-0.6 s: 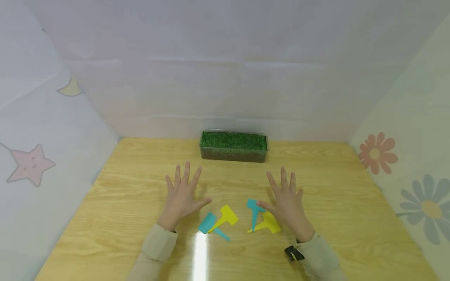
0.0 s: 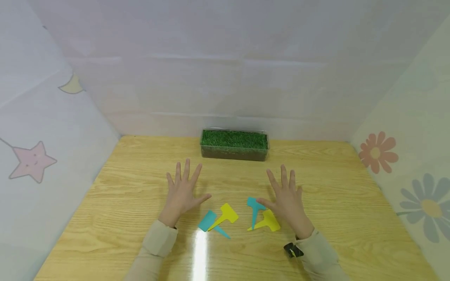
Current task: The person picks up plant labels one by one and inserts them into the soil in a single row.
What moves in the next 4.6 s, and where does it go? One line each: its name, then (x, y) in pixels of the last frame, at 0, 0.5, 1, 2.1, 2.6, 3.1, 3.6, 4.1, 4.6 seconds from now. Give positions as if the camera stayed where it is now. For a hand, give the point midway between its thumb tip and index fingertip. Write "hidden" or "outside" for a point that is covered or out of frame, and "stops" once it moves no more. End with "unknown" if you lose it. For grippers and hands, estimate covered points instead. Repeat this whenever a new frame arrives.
left hand: (210, 180) (202, 171) (200, 167) (201, 158) (201, 151) (203, 145) stops
right hand: (268, 186) (272, 177) (271, 173) (276, 159) (277, 154) (275, 150) stops

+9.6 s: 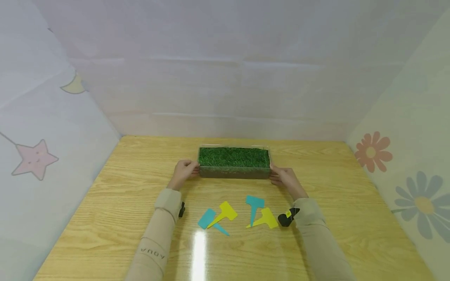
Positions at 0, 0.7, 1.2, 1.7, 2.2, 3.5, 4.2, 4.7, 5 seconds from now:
left hand: (203, 164) (202, 164) (202, 168) (202, 169) (201, 169) (201, 173) stops
right hand: (275, 167) (276, 167) (277, 169) (278, 171) (278, 171) (278, 175) stops

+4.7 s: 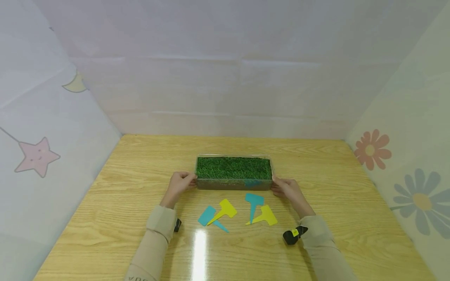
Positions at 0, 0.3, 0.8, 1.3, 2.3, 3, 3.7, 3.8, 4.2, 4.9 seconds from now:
left hand: (200, 176) (200, 177) (200, 184) (205, 191) stops
right hand: (278, 179) (278, 179) (277, 185) (269, 194) (238, 211) (236, 213) (240, 212) (240, 212) (238, 212) (239, 204)

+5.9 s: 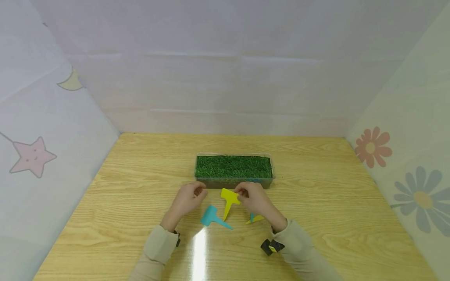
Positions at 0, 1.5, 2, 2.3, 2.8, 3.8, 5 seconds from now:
yellow T-shaped plant label: (230, 200) (229, 194) (229, 194) (229, 194) (227, 190) (223, 185) (222, 181)
left hand: (211, 191) (230, 191) (231, 192) (230, 192) (228, 188) (223, 182) (221, 178)
right hand: (240, 196) (238, 192) (237, 192) (237, 193) (240, 194) (268, 195) (279, 178)

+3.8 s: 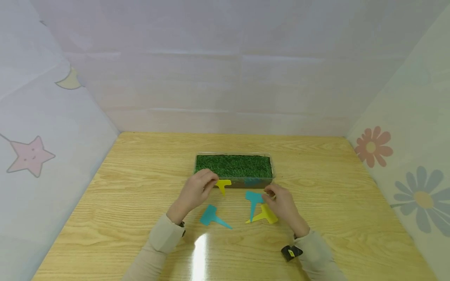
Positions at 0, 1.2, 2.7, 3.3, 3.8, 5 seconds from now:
yellow T-shaped plant label: (222, 184) (221, 181) (207, 160) stops
left hand: (223, 182) (221, 178) (206, 157) (204, 154) (204, 156) (206, 158)
right hand: (268, 195) (279, 178) stops

